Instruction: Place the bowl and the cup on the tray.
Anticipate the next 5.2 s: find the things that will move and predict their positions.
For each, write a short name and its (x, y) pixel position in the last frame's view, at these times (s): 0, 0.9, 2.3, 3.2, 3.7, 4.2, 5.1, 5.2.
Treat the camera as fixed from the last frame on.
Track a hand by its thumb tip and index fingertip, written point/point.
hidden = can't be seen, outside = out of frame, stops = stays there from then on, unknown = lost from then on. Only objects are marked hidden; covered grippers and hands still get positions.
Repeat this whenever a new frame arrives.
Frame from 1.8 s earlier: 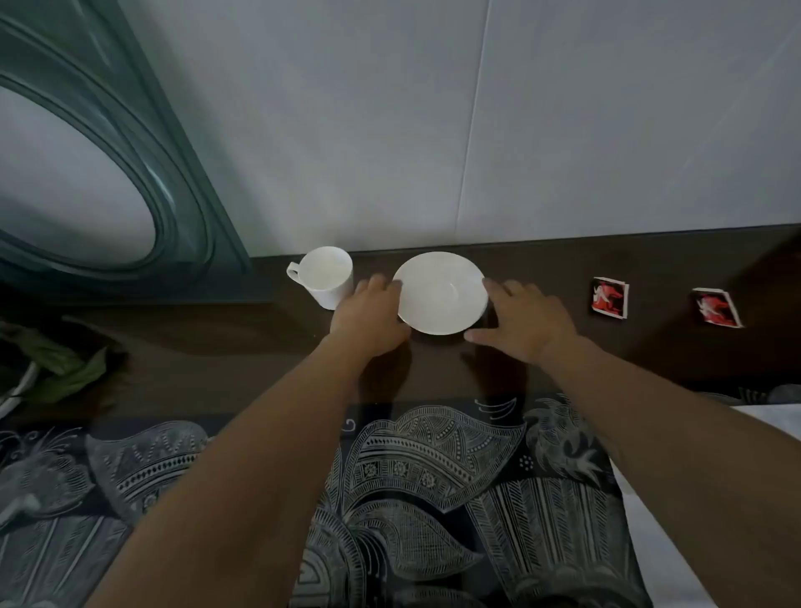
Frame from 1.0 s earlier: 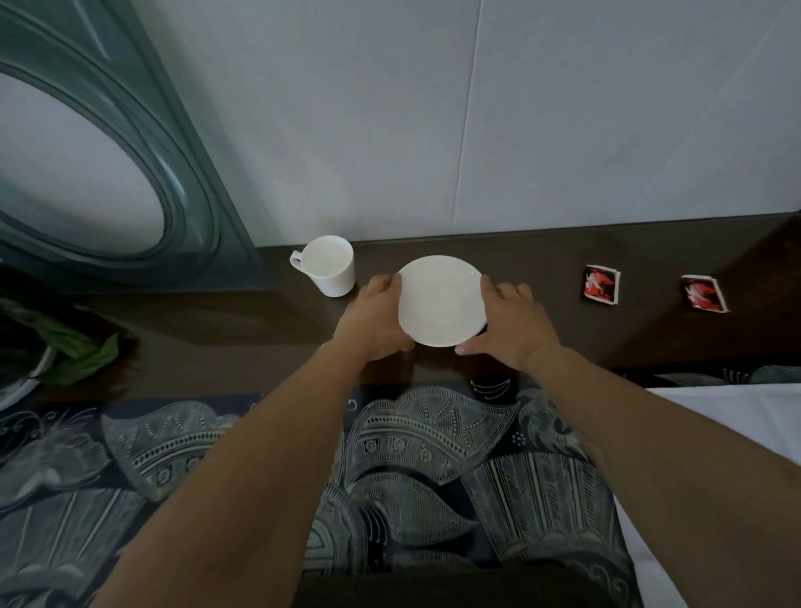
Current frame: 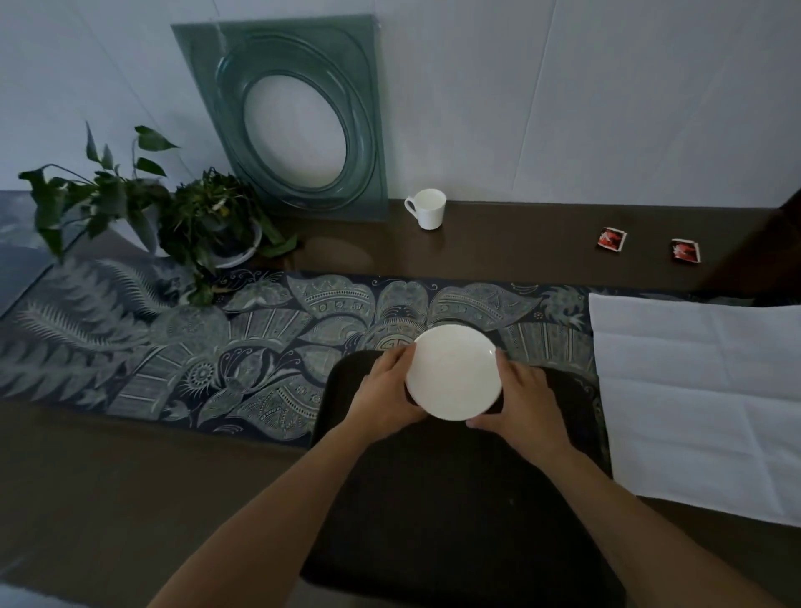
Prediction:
white saucer: (454, 372) (407, 415) (405, 412) stops
left hand: (432, 412)/(414, 340) (373, 447)/(365, 381) (375, 446)/(363, 383) (363, 430)/(362, 373) (389, 333)/(389, 320) (389, 265)/(392, 257) (411, 210)/(411, 206) (407, 210)/(409, 207)
right hand: (464, 421)/(499, 347) (406, 462)/(442, 393) (412, 455)/(440, 389) (451, 415)/(458, 385) (467, 327)/(471, 322) (466, 264)/(471, 263) (424, 223)/(439, 200) (424, 223)/(437, 199)

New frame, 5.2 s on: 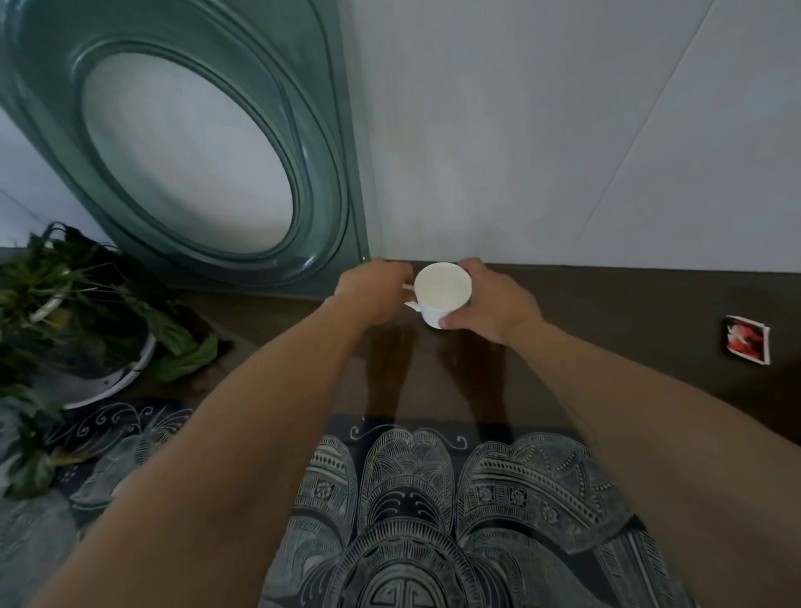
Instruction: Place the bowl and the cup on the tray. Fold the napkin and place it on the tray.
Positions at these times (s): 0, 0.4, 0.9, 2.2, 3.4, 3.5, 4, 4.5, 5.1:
white cup with handle: (442, 293) (457, 319) (462, 599) outside outside stops
left hand: (404, 291)/(407, 283) (414, 315)/(412, 301) outside/(386, 598) outside outside unknown
right hand: (438, 323)/(456, 274) (452, 365)/(479, 289) outside/(488, 562) outside unknown

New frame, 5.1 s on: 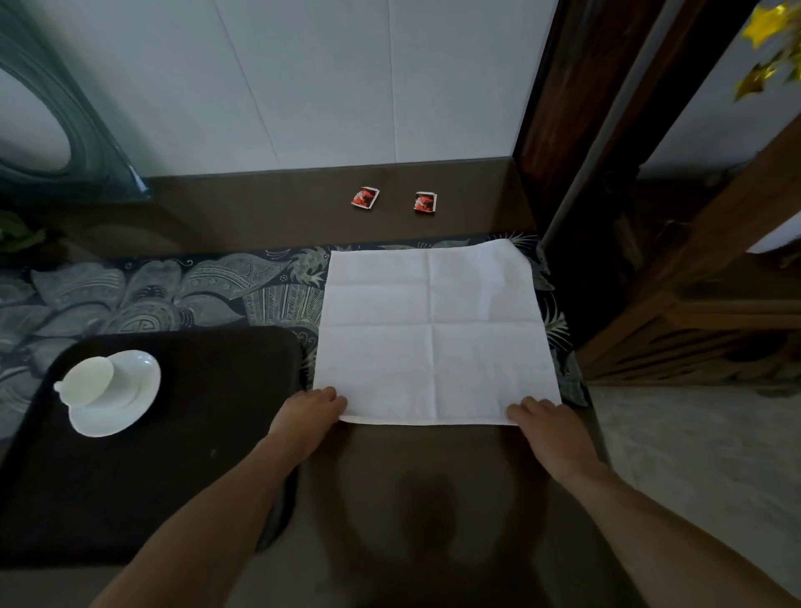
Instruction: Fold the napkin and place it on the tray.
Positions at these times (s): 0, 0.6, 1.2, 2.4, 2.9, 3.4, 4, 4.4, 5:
white cloth napkin: (432, 330) (435, 362) (435, 341) (433, 341) (431, 329) stops
left hand: (329, 414)/(337, 404) (348, 463)/(347, 451) (327, 356)/(331, 354) (330, 282)/(325, 283) (393, 304)/(384, 286) (416, 343)/(406, 316) (362, 346)/(336, 320) (341, 328)/(310, 319) (347, 317)/(334, 319)
right hand: (528, 426)/(508, 408) (536, 457)/(535, 453) (530, 334)/(528, 331) (510, 266)/(510, 265) (443, 309)/(446, 290) (440, 338)/(454, 310) (506, 334)/(533, 312) (516, 354)/(537, 333) (529, 363)/(547, 339)

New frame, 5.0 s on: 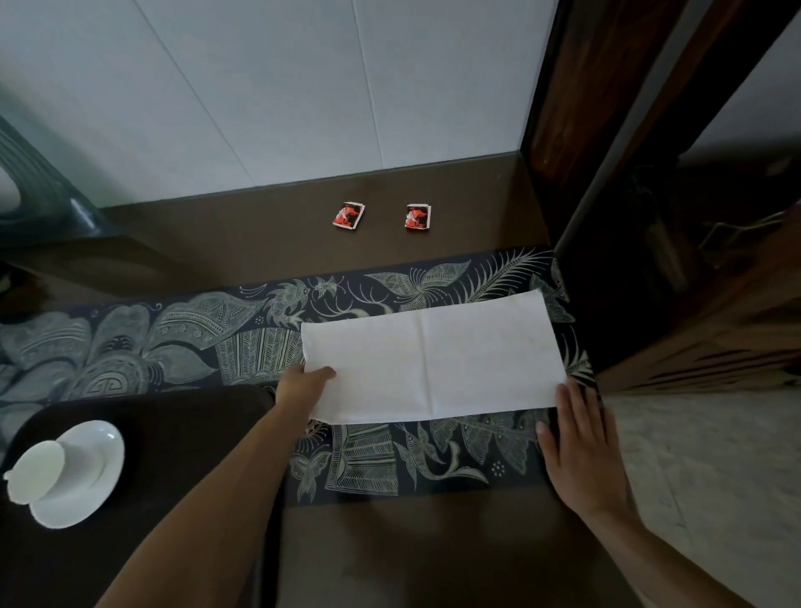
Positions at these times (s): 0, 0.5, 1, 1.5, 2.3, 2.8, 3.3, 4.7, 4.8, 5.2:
white cloth napkin: (428, 364) (473, 355) (494, 344) (490, 350) (489, 352) (490, 356) (490, 357) (499, 381) stops
left hand: (328, 369)/(316, 369) (405, 329)/(401, 326) (538, 342)/(530, 341) (563, 354)/(553, 353) (478, 346)/(464, 314) (464, 355)/(440, 321) (438, 334)/(428, 297) (434, 405)/(440, 391) (437, 412)/(440, 399) (438, 422)/(438, 410)
right hand: (545, 424)/(567, 389) (548, 422)/(572, 390) (550, 419)/(580, 388) (551, 420)/(587, 389) (490, 346)/(496, 313) (515, 357)/(533, 322) (530, 333)/(533, 306) (560, 401)/(544, 386) (557, 408)/(541, 393) (558, 419)/(544, 401)

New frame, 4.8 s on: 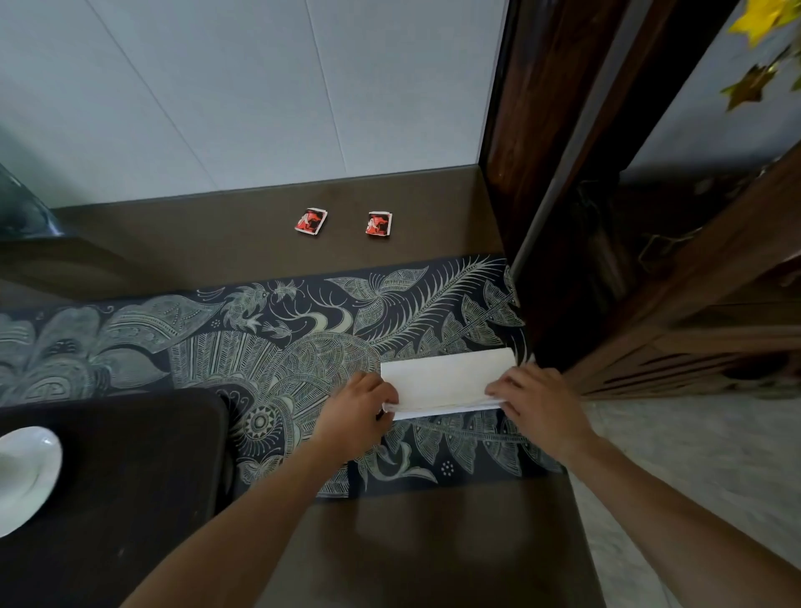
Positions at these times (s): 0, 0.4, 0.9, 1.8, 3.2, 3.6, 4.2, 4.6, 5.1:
white cloth napkin: (448, 382) (447, 381) (446, 372) (445, 364) (447, 415) (384, 551) outside outside outside
left hand: (389, 412)/(392, 399) (390, 422)/(390, 410) (390, 414)/(387, 404) (436, 376)/(426, 344) (379, 400)/(377, 390) (298, 435)/(305, 427) (46, 534)/(62, 516) outside (33, 598)/(41, 560)
right hand: (503, 407)/(489, 392) (505, 418)/(492, 401) (507, 413)/(493, 393) (445, 377)/(447, 343) (509, 386)/(508, 377) (482, 428)/(488, 409) (237, 520)/(235, 501) (142, 595)/(139, 544) (171, 598)/(194, 538)

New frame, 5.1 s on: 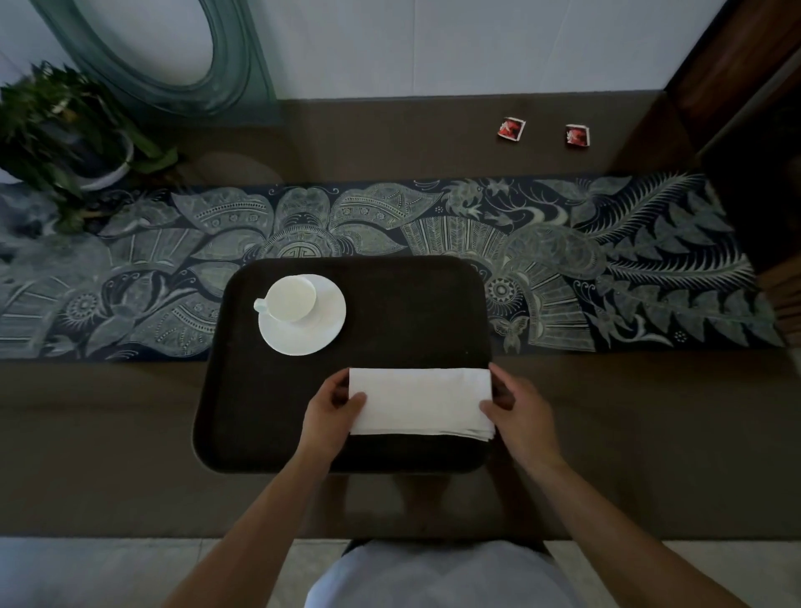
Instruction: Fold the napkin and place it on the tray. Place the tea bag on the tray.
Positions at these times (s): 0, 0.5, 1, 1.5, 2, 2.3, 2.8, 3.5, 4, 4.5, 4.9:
white cloth napkin: (421, 401) (416, 397) (416, 394) (437, 388) stops
red tea bag packet: (511, 128) (511, 128) (511, 128) (511, 128) (511, 128) (511, 128) (511, 128) (511, 128) (509, 132) (533, 155) (565, 214)
red tea bag packet: (577, 135) (577, 135) (577, 135) (577, 135) (577, 135) (577, 135) (577, 135) (578, 136) (580, 140) (618, 156) (634, 213)
left hand: (361, 395)/(352, 372) (363, 408)/(346, 368) (366, 405)/(347, 364) (434, 363)/(429, 334) (557, 328)/(540, 314) (584, 300)/(561, 281) (543, 231)/(534, 221) (508, 129)/(508, 109) (505, 135)/(504, 116) (528, 152)/(528, 150) (559, 211)/(562, 204)
right hand: (482, 403)/(490, 362) (480, 399)/(485, 363) (480, 397)/(487, 363) (531, 351)/(533, 337) (658, 305)/(655, 311) (684, 278)/(682, 284) (645, 211)/(649, 226) (578, 133)/(580, 120) (582, 140)/(583, 127) (621, 147)/(620, 149) (640, 200)/(638, 202)

